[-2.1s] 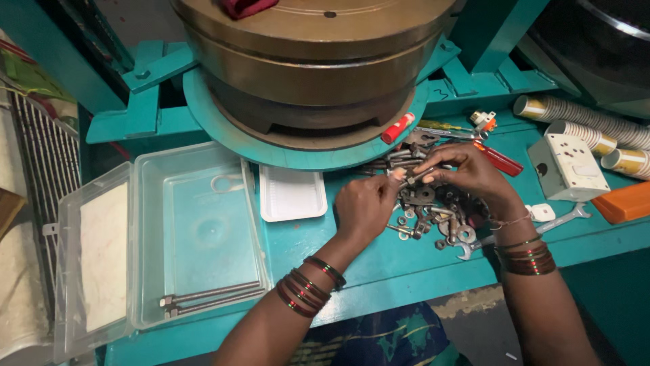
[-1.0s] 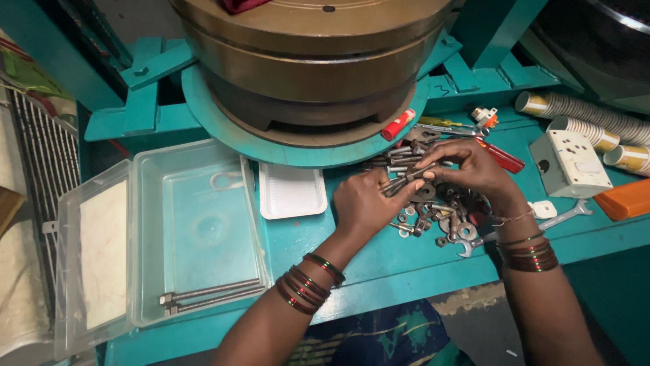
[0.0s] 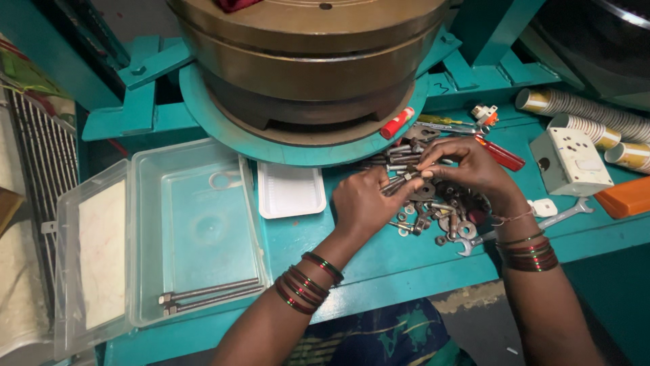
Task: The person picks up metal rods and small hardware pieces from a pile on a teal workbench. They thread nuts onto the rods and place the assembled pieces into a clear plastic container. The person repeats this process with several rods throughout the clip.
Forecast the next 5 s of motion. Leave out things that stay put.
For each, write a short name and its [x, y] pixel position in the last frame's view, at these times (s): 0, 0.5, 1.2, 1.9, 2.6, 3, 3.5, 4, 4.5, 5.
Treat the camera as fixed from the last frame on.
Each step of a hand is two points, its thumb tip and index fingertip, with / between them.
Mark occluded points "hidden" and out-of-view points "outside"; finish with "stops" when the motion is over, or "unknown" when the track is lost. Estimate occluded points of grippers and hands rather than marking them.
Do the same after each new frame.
left hand: [414, 185]/[382, 192] [416, 187]/[383, 193] [399, 165]/[387, 182] [412, 181]/[391, 192] [399, 165]/[388, 189] [401, 169]/[392, 184] [401, 167]/[385, 190] [410, 176]/[388, 191] [413, 182]/[385, 195] [421, 190]/[387, 194]
right hand: [427, 176]/[421, 170] [429, 175]/[424, 170] [433, 173]/[427, 169] [428, 165]/[419, 169] [429, 167]/[423, 164] [432, 165]/[426, 161] [434, 164]/[427, 159] [434, 163]/[429, 158] [438, 161]/[433, 156] [440, 162]/[436, 158]

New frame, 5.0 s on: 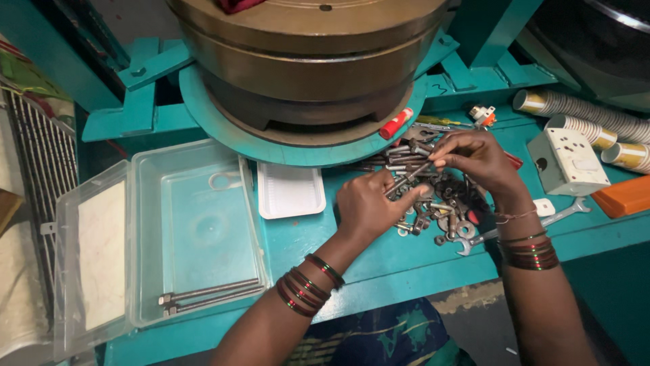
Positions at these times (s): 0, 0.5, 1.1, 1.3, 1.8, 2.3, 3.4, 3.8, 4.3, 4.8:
left hand: [421, 190]/[387, 193] [418, 188]/[388, 192] [405, 172]/[393, 185] [414, 182]/[388, 195] [418, 187]/[388, 190] [416, 182]/[391, 189] [404, 175]/[389, 184] [406, 175]/[389, 188] [405, 171]/[389, 186] [412, 182]/[387, 193]
right hand: [440, 162]/[436, 158] [438, 164]/[434, 158] [438, 163]/[435, 157] [439, 163]/[435, 157] [440, 161]/[436, 157] [440, 160]/[435, 154] [428, 170]/[417, 163] stops

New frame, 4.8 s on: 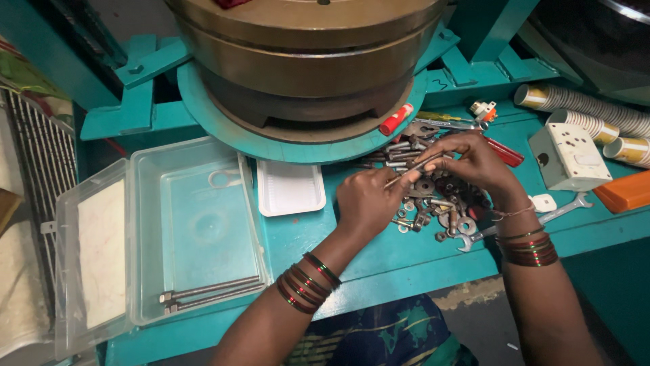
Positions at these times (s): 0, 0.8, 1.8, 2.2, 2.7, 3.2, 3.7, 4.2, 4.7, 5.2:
left hand: [413, 178]/[388, 190] [407, 169]/[385, 190] [411, 173]/[390, 183] [410, 171]/[389, 191] [412, 174]/[385, 193] [413, 180]/[387, 191] [409, 178]/[386, 195] [400, 165]/[384, 188] [403, 166]/[385, 188] [408, 172]/[388, 185]

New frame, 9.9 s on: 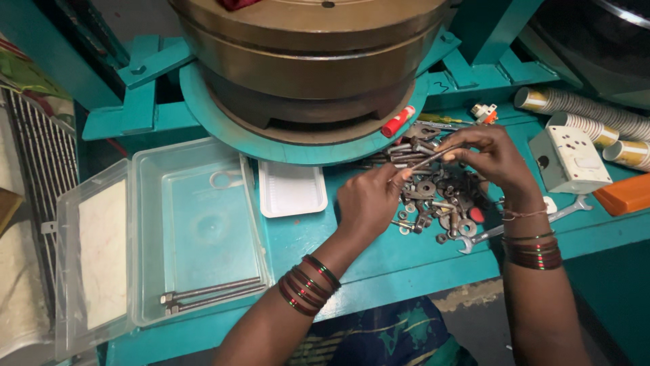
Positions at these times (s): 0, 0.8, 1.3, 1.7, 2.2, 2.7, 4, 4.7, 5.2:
left hand: [410, 171]/[395, 176] [415, 178]/[400, 158] [412, 178]/[401, 163] [417, 183]/[401, 162] [416, 183]/[401, 161] [417, 181]/[401, 160] [417, 182]/[396, 162] [413, 175]/[400, 164] [409, 170]/[397, 173]

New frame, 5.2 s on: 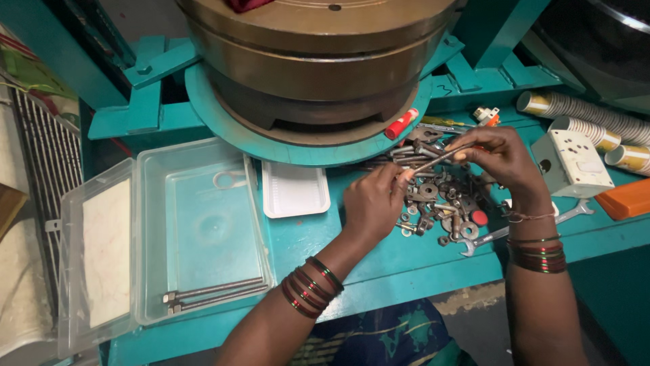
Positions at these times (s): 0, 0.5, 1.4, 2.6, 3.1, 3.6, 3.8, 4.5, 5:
right hand: [461, 155]/[453, 148] [461, 154]/[453, 146] [463, 152]/[455, 146] [461, 154]/[454, 147] [462, 154]/[453, 147] [459, 153]/[451, 147] [458, 153]/[449, 148] [449, 161]/[442, 152] [442, 167]/[434, 160]

